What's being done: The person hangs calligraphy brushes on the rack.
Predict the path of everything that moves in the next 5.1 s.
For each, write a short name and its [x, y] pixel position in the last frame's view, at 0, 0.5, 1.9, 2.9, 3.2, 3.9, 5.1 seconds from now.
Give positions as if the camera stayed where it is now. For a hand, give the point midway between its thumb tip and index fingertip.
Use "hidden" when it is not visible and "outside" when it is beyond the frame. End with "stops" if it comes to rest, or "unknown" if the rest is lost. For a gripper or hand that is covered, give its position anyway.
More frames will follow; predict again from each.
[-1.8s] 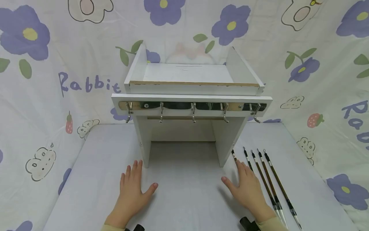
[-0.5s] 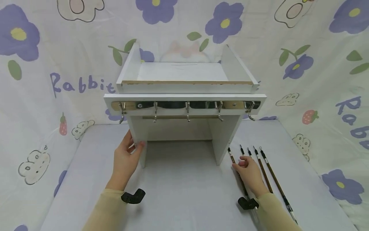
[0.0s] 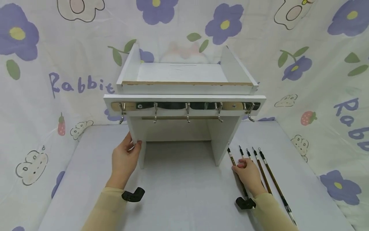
brown-handled calligraphy brush: [240, 179] [240, 178] [254, 162] [250, 164] [249, 163] [248, 162] [247, 160]
right hand: [234, 160] [234, 160] [250, 146] [247, 152] [245, 152] stops

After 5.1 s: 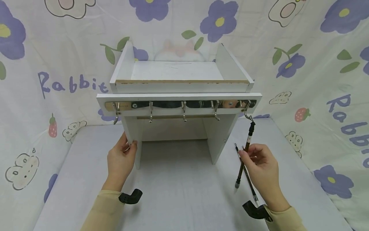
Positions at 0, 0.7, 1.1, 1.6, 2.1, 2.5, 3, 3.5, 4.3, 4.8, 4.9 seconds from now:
brown-handled calligraphy brush: [244, 158] [245, 157] [244, 158] [238, 154] [234, 149] [234, 148] [234, 148] [232, 145] stops
right hand: [241, 148] [242, 148] [240, 148] [235, 147] [231, 146] [231, 146] [232, 145] [233, 145] [240, 152] [238, 158] [238, 159]

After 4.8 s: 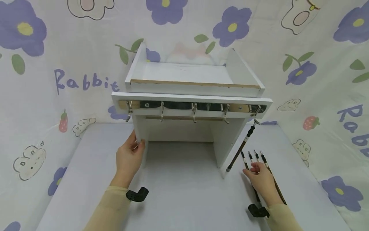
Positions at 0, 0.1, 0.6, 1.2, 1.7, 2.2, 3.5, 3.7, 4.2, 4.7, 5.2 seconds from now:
dark-handled calligraphy brush: [252, 182] [252, 182] [252, 182] [249, 180] [251, 178] [254, 176] [270, 158] [269, 158] [269, 157] [249, 159] [235, 162]
right hand: [244, 163] [243, 163] [245, 166] [245, 166] [246, 166] [249, 164] [265, 149] [265, 148] [266, 148] [246, 152] [232, 155]

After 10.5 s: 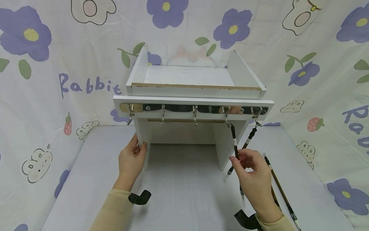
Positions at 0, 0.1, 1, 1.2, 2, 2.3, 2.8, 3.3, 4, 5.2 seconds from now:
dark-handled calligraphy brush: [238, 161] [238, 161] [232, 163] [229, 164] [220, 157] [220, 155] [220, 155] [217, 151] stops
right hand: [233, 152] [233, 152] [228, 154] [225, 154] [218, 152] [217, 152] [217, 151] [218, 151] [237, 155] [268, 160]

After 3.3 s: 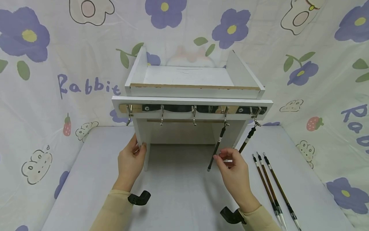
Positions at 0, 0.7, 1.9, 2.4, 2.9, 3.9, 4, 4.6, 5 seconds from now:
large brown-handled calligraphy brush: [280, 189] [280, 189] [280, 189] [280, 189] [279, 189] [285, 184] [285, 181] [283, 169] [279, 166]
right hand: [218, 151] [236, 154] [267, 159] [268, 166] [267, 168] [272, 163] [273, 161] [276, 149] [277, 146]

